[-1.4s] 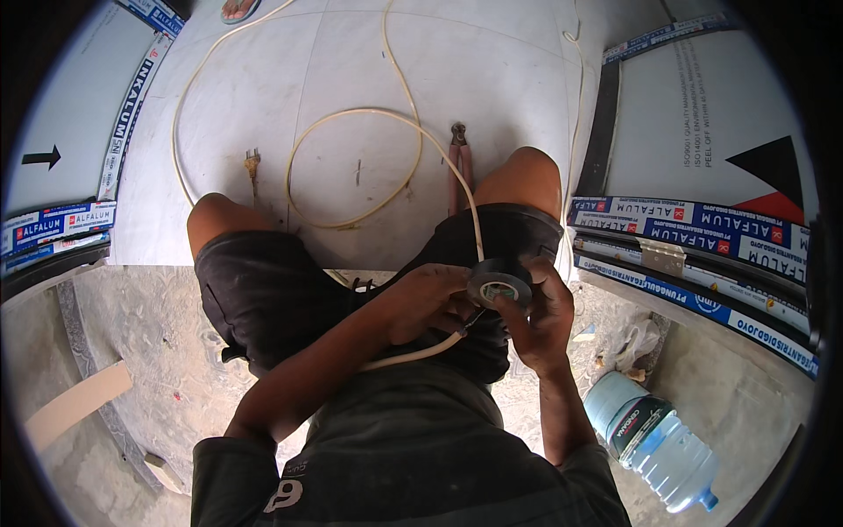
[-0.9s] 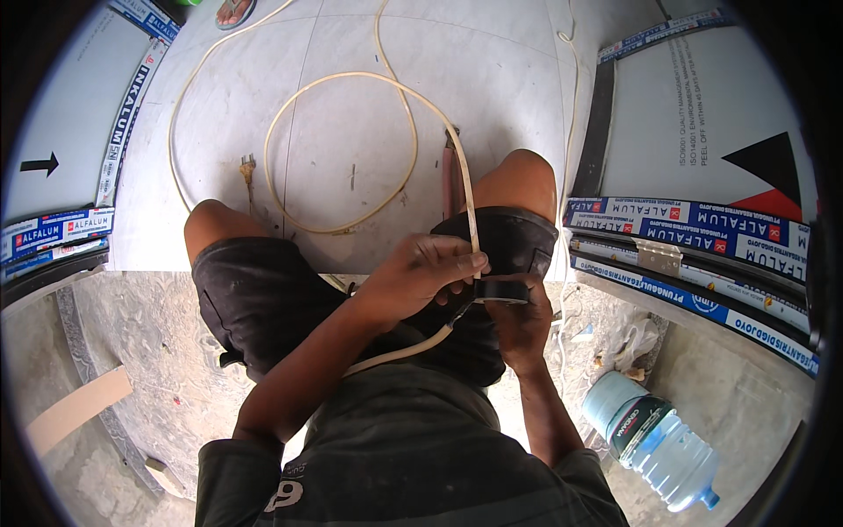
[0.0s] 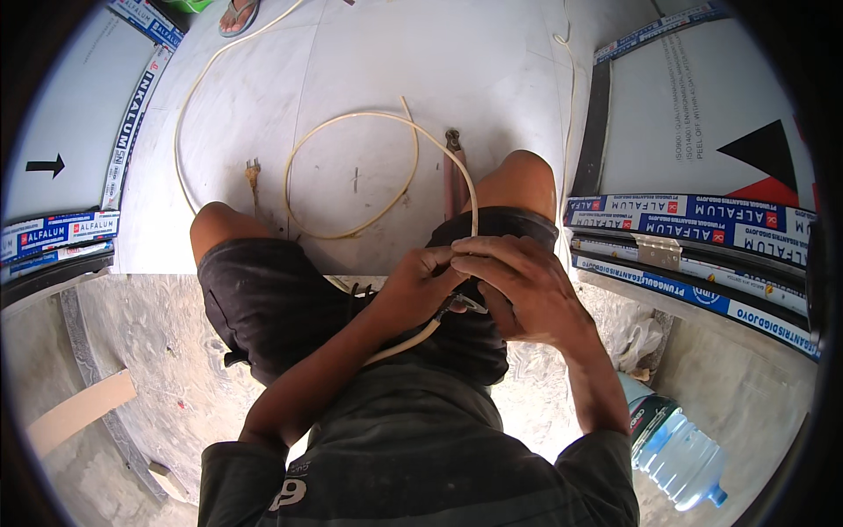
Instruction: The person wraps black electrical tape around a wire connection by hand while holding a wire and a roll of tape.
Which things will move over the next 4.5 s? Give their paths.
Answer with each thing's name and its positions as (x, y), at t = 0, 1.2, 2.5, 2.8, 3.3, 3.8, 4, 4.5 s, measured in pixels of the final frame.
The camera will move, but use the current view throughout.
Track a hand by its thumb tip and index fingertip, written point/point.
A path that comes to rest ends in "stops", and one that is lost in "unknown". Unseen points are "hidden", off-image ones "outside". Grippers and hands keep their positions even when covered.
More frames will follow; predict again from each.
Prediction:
black electrical tape roll: (468, 295) (436, 282) (439, 273) (438, 276) (434, 264) (467, 308) (467, 303) (437, 271)
cream electrical cable with splice: (450, 306) (445, 300) (453, 290) (444, 301) (460, 270) (457, 281) (450, 288) (446, 298)
left hand: (467, 257)/(482, 265) (415, 282)/(438, 266) (461, 308)/(446, 284) (439, 285)/(440, 284) (442, 287)/(441, 279) (445, 333)/(461, 315) (434, 306)/(432, 299) (436, 249)/(439, 276)
right hand: (487, 285)/(465, 262) (471, 286)/(467, 277) (470, 295)/(466, 281) (462, 297)/(465, 280) (467, 277)/(464, 266) (463, 281)/(461, 274) (463, 289)/(465, 280) (458, 303)/(467, 291)

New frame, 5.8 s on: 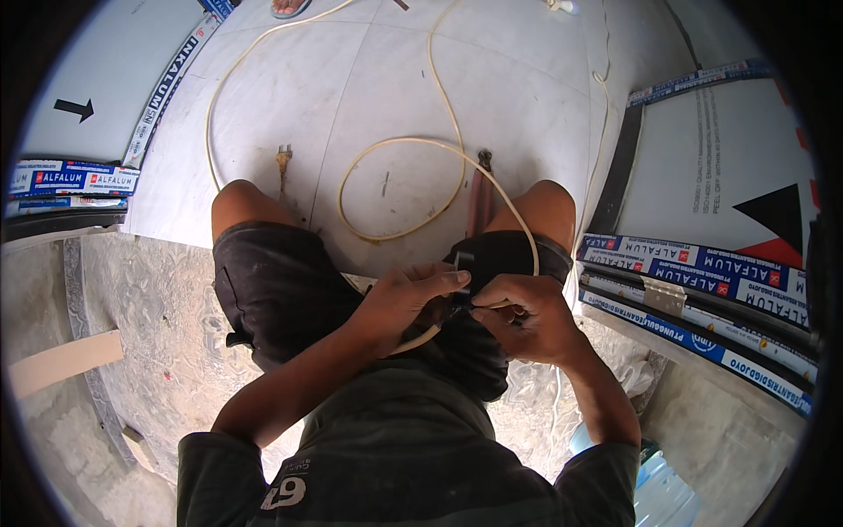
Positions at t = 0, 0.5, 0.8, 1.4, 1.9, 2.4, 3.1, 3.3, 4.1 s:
black electrical tape roll: (462, 273) (485, 340) (484, 336) (469, 260) (486, 343) (463, 320) (490, 367) (489, 372) (465, 321)
cream electrical cable with splice: (460, 308) (473, 311) (467, 324) (478, 294) (470, 316) (463, 324) (473, 323) (472, 333) (465, 337)
left hand: (464, 268)/(465, 294) (461, 361)/(478, 344) (454, 350)/(457, 335) (468, 295)/(467, 288) (469, 356)/(472, 341) (460, 303)/(454, 341) (463, 377)/(474, 365) (461, 372)/(463, 347) (468, 305)/(461, 343)
right hand: (472, 319)/(474, 305) (476, 308)/(463, 299) (469, 327)/(461, 317) (483, 310)/(487, 296) (478, 319)/(466, 314) (468, 327)/(469, 312) (478, 317)/(472, 317) (479, 338)/(473, 334) (473, 338)/(485, 324)

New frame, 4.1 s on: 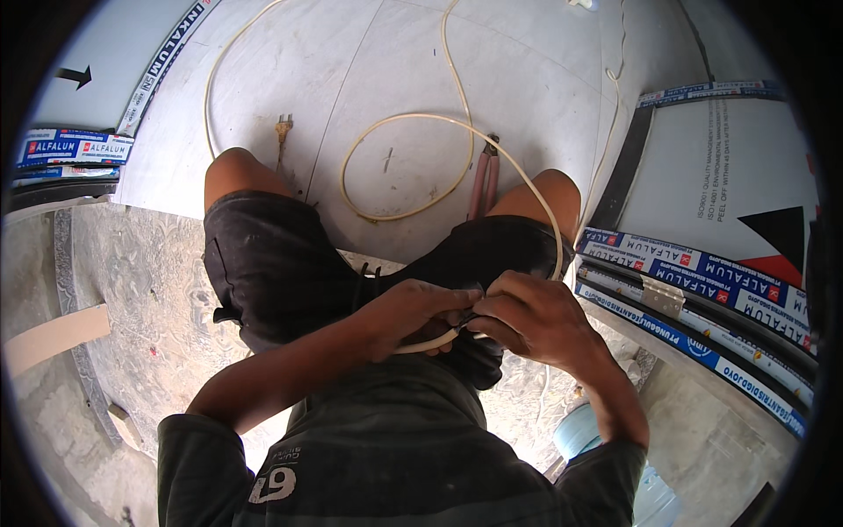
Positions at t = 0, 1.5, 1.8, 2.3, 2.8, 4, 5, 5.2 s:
black electrical tape roll: (466, 306) (481, 327) (461, 265) (487, 340) (459, 301) (473, 332) (488, 348) (488, 331)
cream electrical cable with splice: (466, 323) (470, 309) (474, 298) (471, 311) (474, 311) (471, 313) (477, 312) (477, 310)
left hand: (471, 289)/(460, 328) (464, 289)/(454, 328) (468, 284)/(460, 295) (451, 358)/(459, 341) (455, 293)/(450, 325) (457, 347)/(451, 330) (456, 356)/(464, 344) (456, 342)/(458, 333)
right hand: (474, 324)/(488, 310) (474, 315)/(485, 297) (485, 303)/(490, 290) (478, 316)/(477, 313) (474, 323)/(485, 303) (474, 321)/(480, 306) stops

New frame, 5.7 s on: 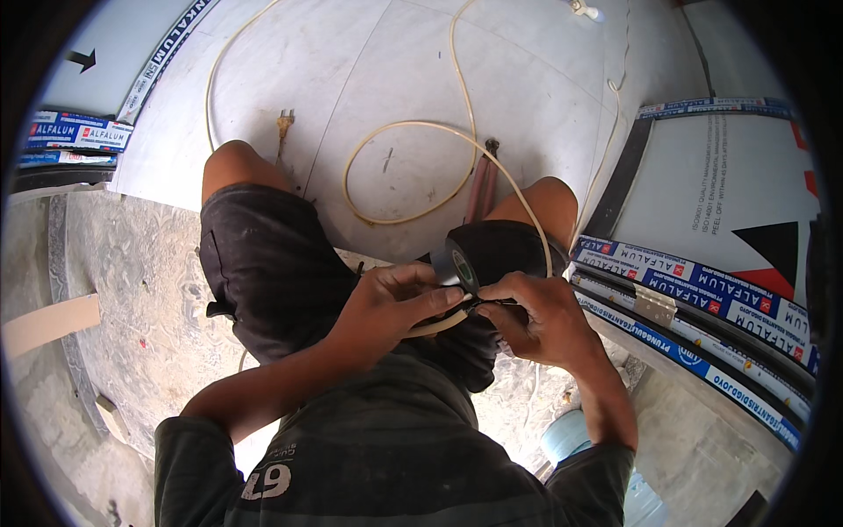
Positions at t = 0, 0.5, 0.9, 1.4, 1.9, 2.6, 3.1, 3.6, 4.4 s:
black electrical tape roll: (456, 266) (483, 345) (459, 295) (453, 297) (444, 287) (457, 292) (474, 285) (473, 340) (480, 342)
cream electrical cable with splice: (474, 304) (471, 310) (470, 308) (466, 316) (481, 281) (478, 305) (471, 317) (479, 296) (479, 302)
left hand: (459, 293)/(453, 310) (449, 356)/(465, 350) (446, 312)/(437, 318) (444, 278)/(439, 324) (439, 324)/(447, 307) (441, 328)/(439, 323) (463, 274)/(454, 313) (456, 366)/(469, 351) (465, 326)/(457, 318)
right hand: (480, 313)/(483, 297) (485, 314)/(473, 301) (468, 324)/(468, 299) (464, 330)/(470, 303) (481, 295)/(483, 279) (478, 317)/(478, 300) (469, 329)/(473, 307) (480, 302)/(475, 287) (480, 315)/(481, 290)

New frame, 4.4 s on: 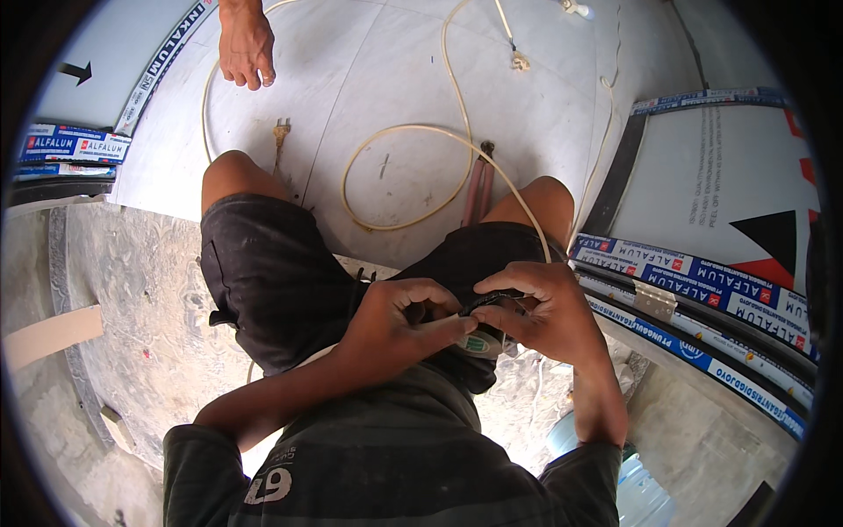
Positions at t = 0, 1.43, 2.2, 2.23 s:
black electrical tape roll: (479, 343) (473, 351) (450, 287) (450, 286)
cream electrical cable with splice: (477, 303) (481, 309) (470, 326) (470, 326)
left hand: (463, 327)/(456, 319) (462, 319)/(446, 340) (468, 342)/(448, 334) (467, 342)/(452, 333)
right hand: (478, 316)/(479, 291) (495, 351)/(486, 346) (458, 313)/(457, 248) (460, 314)/(460, 243)

